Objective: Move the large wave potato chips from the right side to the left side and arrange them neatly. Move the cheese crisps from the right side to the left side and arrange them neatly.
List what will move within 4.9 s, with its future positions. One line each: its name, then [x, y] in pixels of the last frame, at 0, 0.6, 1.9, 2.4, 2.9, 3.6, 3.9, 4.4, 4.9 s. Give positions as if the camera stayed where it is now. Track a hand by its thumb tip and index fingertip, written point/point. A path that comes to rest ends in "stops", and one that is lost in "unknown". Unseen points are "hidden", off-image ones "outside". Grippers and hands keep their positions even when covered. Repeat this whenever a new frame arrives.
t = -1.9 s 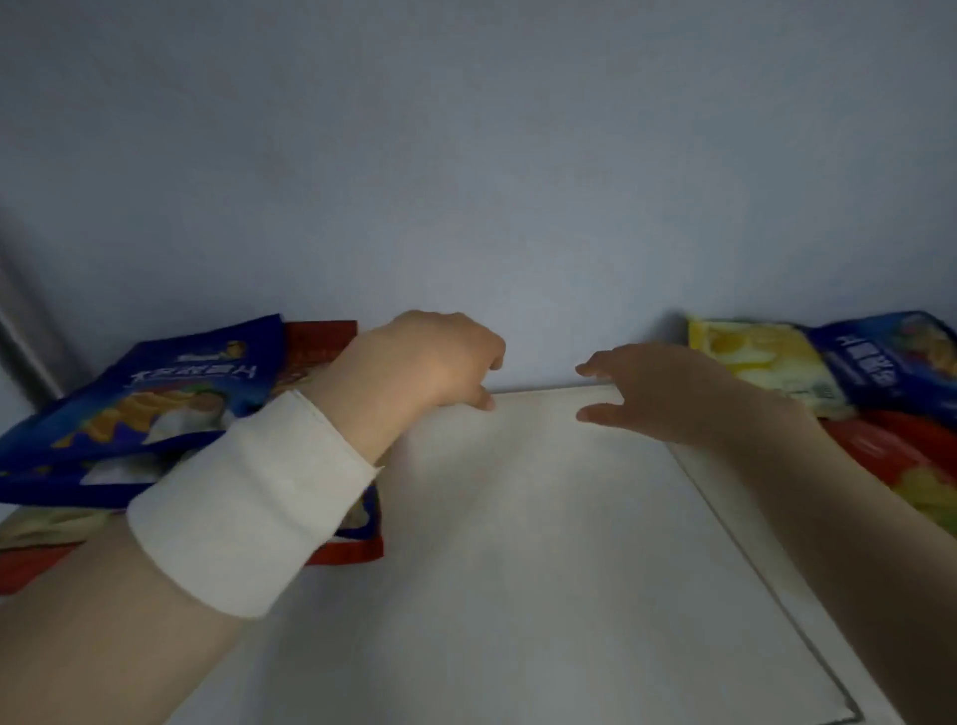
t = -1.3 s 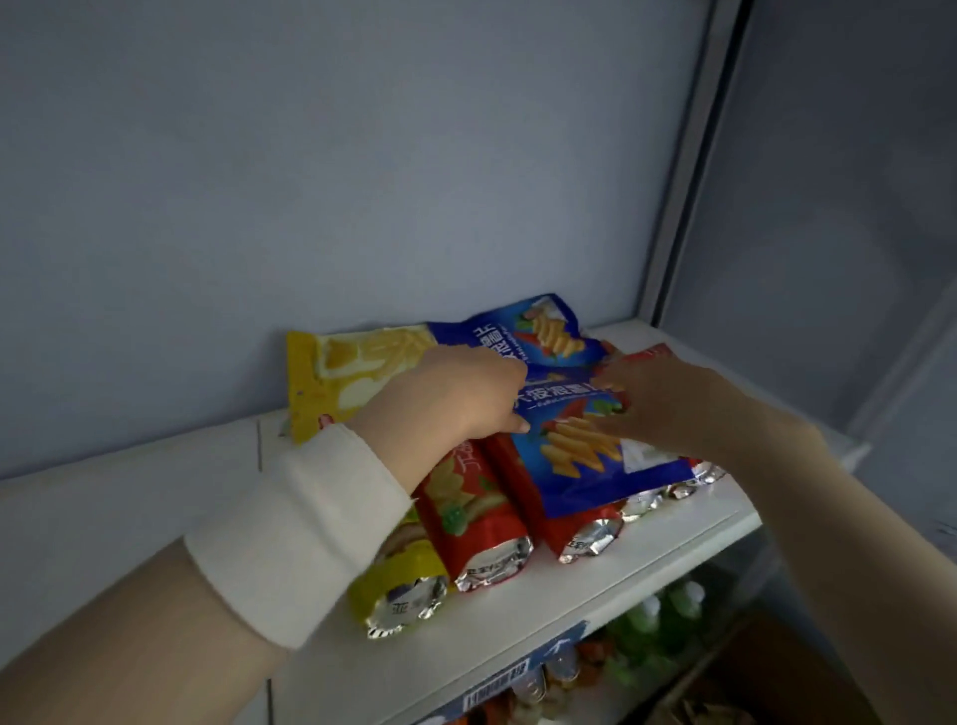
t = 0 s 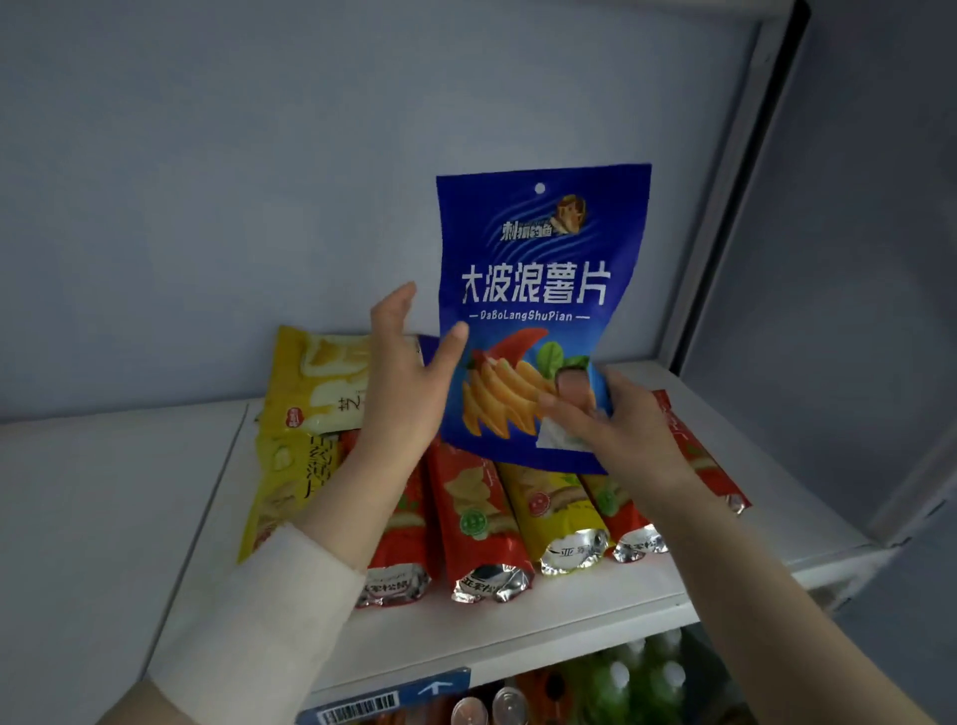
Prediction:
blue wave potato chip bag: [531, 318] [473, 346] outside outside outside outside stops
yellow cheese crisps bag: [326, 383] [326, 383] [326, 383] [326, 383] [326, 383] [326, 383] [326, 383] [347, 370] [285, 270]
left hand: [462, 320]/[425, 281] [462, 307]/[461, 306] [58, 354]/[77, 351] outside outside outside [231, 394]/[219, 358] [288, 372]/[286, 375] [210, 180]/[220, 177]
right hand: [537, 390]/[546, 377] [559, 394]/[593, 325] [205, 514]/[241, 461] outside outside outside/[22, 363] [261, 422]/[285, 374] [370, 410]/[389, 369] [314, 333]/[326, 299]

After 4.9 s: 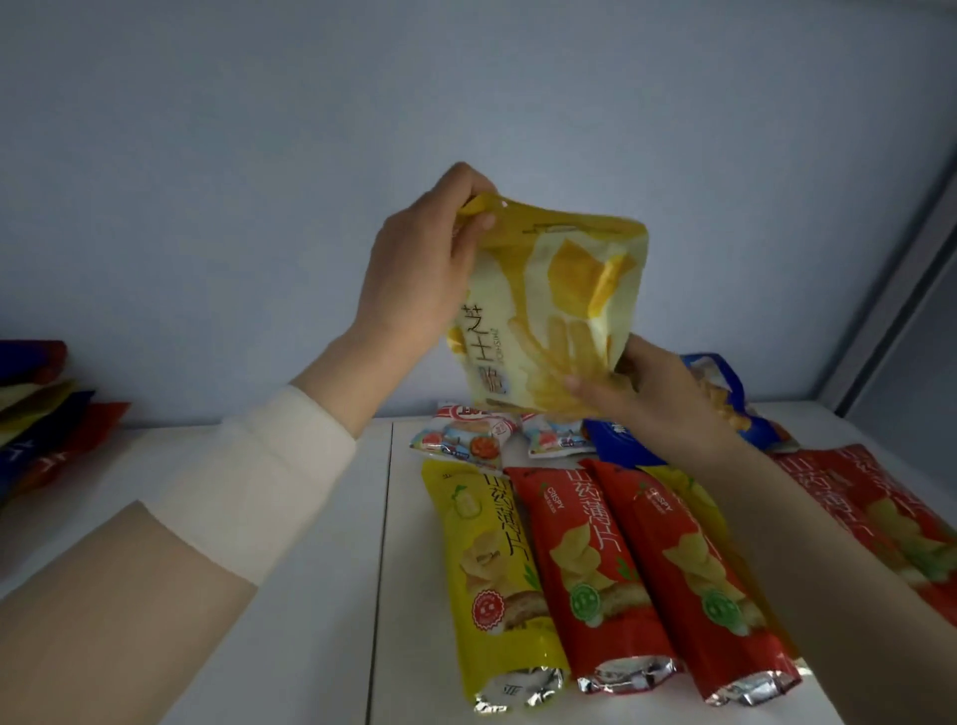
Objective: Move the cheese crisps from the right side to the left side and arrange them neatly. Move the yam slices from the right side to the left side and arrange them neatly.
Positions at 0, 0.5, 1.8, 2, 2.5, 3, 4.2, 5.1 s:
yellow cheese crisps bag: [549, 306] [548, 306] [518, 248] [448, 250] outside outside outside outside
left hand: [485, 204]/[484, 200] [488, 319]/[486, 309] [440, 231]/[442, 233] [466, 235]/[424, 242] [54, 235]/[80, 242] outside outside [515, 528]/[439, 475]
right hand: [559, 377]/[563, 336] [566, 344]/[565, 338] [573, 347]/[562, 338] [503, 351]/[507, 320] [81, 400]/[115, 343] outside outside/[19, 328] [548, 552]/[553, 496]

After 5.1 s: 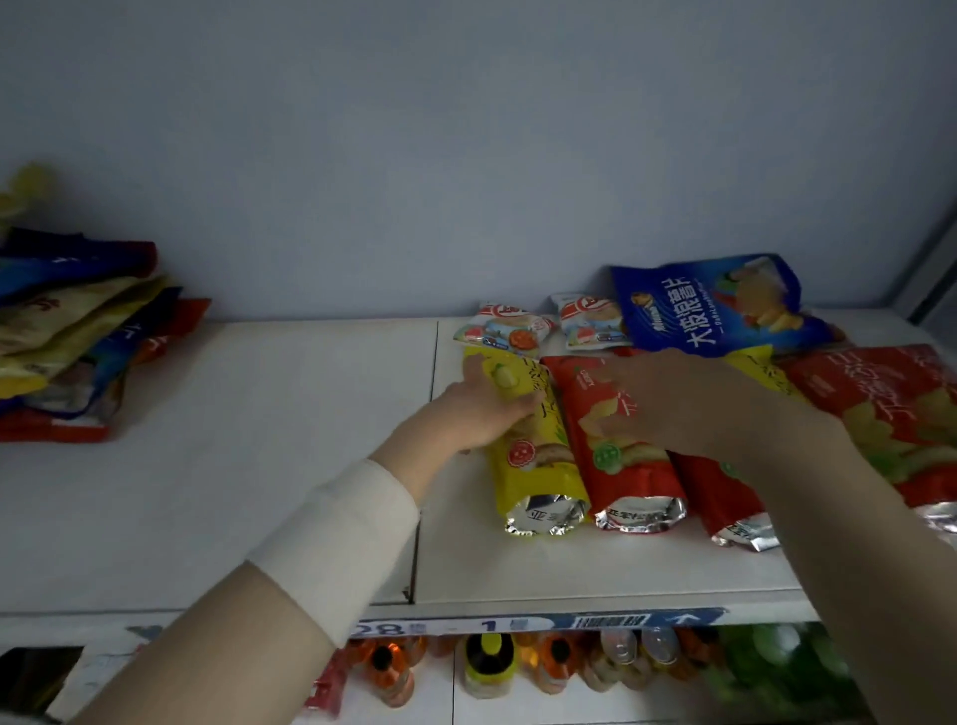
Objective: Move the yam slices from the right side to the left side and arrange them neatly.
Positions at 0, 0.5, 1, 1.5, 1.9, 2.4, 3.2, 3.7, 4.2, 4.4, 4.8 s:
yellow yam slices bag: [528, 441] [513, 332] [455, 349] [495, 358] [378, 358] [216, 361] [184, 354] stops
red yam slices bag: [621, 445] [621, 445] [621, 445] [621, 445] [621, 445] [621, 445] [621, 445] [608, 445] [567, 360] [534, 400] [507, 395]
red yam slices bag: [725, 486] [725, 486] [725, 486] [725, 486] [725, 486] [725, 486] [725, 486] [725, 486] [675, 356] [660, 376] [650, 394]
left hand: [546, 394]/[479, 354] [507, 349]/[468, 301] [465, 301]/[439, 310] [459, 336]/[457, 326] [379, 317]/[358, 323] [221, 334]/[229, 338] [340, 331]/[345, 314] [619, 381]/[554, 367] [576, 320]/[501, 274] [547, 356]/[496, 323] [515, 354]/[455, 327]
right hand: [574, 407]/[583, 366] [544, 417]/[537, 349] [496, 479]/[530, 361] [523, 445]/[566, 347] [372, 468]/[388, 369] [223, 367]/[266, 334] [401, 364]/[432, 336] [674, 434]/[676, 391] [638, 397]/[655, 326] [613, 395]/[629, 351] [610, 407]/[619, 380]

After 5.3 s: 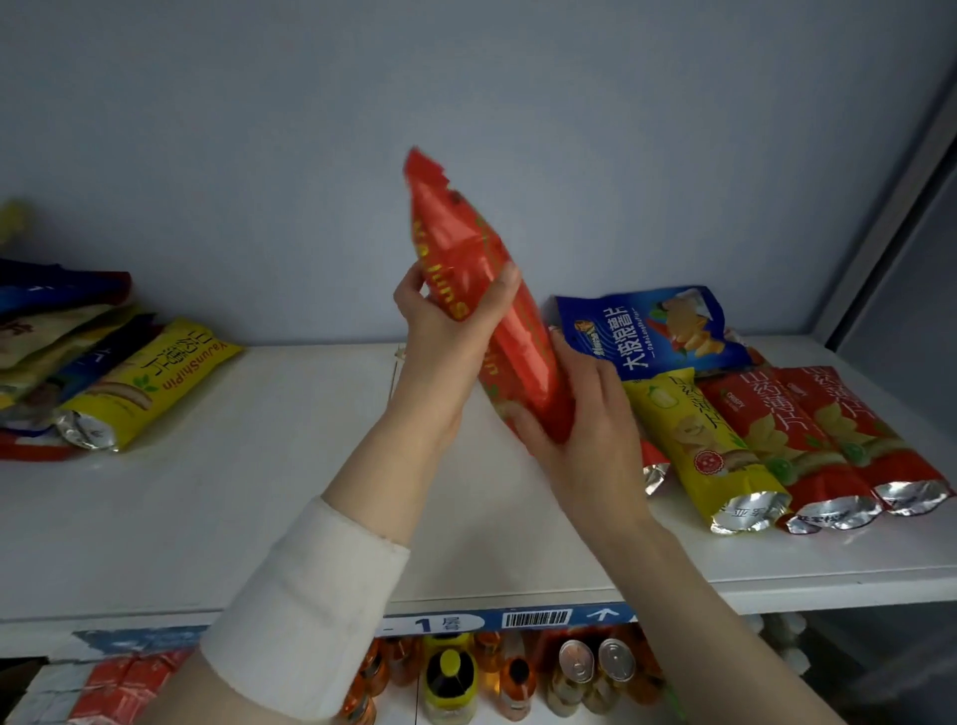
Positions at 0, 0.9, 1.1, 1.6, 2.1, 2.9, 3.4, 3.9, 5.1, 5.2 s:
red yam slices bag: [490, 299] [444, 331] [436, 336] [388, 364] [221, 370] [208, 377] stops
red yam slices bag: [646, 456] [646, 456] [646, 456] [646, 456] [646, 456] [646, 456] [646, 456] [613, 425] [688, 334] [685, 319]
left hand: [511, 268]/[443, 258] [453, 265]/[459, 283] [430, 286]/[445, 290] [385, 315]/[385, 327] [239, 327]/[237, 336] [320, 333]/[319, 311] [573, 359]/[521, 339] [567, 365]/[505, 366] [597, 279]/[591, 283] [588, 289]/[566, 285]
right hand: [501, 399]/[551, 331] [479, 414]/[522, 336] [494, 386]/[526, 326] [398, 422]/[429, 403] [258, 360]/[300, 329] [396, 351]/[410, 308] [664, 414]/[669, 377] [672, 401]/[670, 380] [680, 425]/[626, 389] [645, 408]/[657, 363]

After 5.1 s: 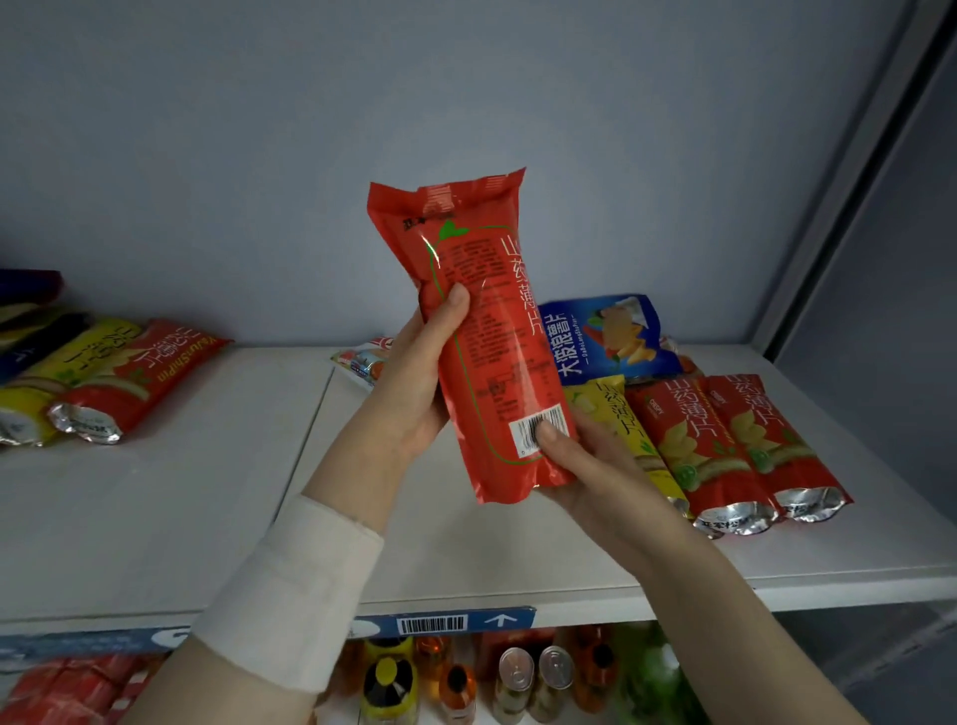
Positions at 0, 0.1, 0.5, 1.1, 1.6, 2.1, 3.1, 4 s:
red yam slices bag: [478, 336] [499, 322] [448, 348] [433, 361] [292, 402] [209, 384] stops
yellow yam slices bag: [621, 433] [621, 433] [621, 433] [621, 433] [621, 433] [621, 433] [621, 433] [568, 327]
left hand: [473, 283]/[488, 288] [471, 293]/[467, 289] [450, 295]/[447, 296] [445, 332]/[435, 329] [318, 361]/[296, 375] [224, 342]/[203, 334] [573, 414]/[547, 391] [559, 356]/[541, 332]
right hand: [535, 429]/[508, 393] [520, 412]/[546, 368] [509, 405]/[545, 349] [434, 443]/[464, 416] [359, 421]/[387, 375] [228, 366]/[256, 327] [615, 424]/[639, 413] [579, 424]/[585, 384]

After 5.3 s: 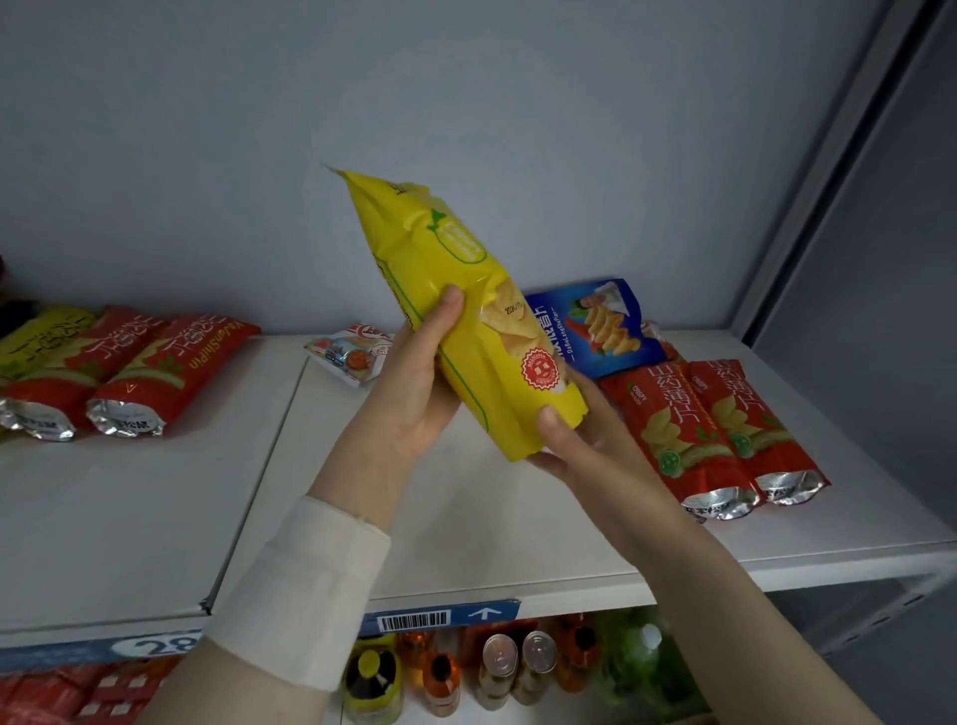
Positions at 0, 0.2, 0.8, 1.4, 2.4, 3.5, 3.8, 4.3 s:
yellow yam slices bag: [464, 314] [476, 315] [409, 328] [92, 323] [95, 306] stops
red yam slices bag: [680, 438] [680, 438] [680, 438] hidden hidden [685, 435] [660, 349] [556, 320]
left hand: [476, 281]/[484, 282] [482, 280]/[485, 285] [426, 304]/[419, 306] [44, 270]/[42, 279] [208, 284]/[211, 251] [684, 407]/[649, 415] [653, 349]/[621, 344] [568, 289]/[503, 286]
right hand: [532, 411]/[525, 355] [546, 397]/[521, 367] [449, 432]/[462, 362] [109, 368]/[135, 319] [270, 340]/[300, 307] [732, 414]/[738, 373] [670, 406]/[674, 360] [565, 417]/[595, 343]

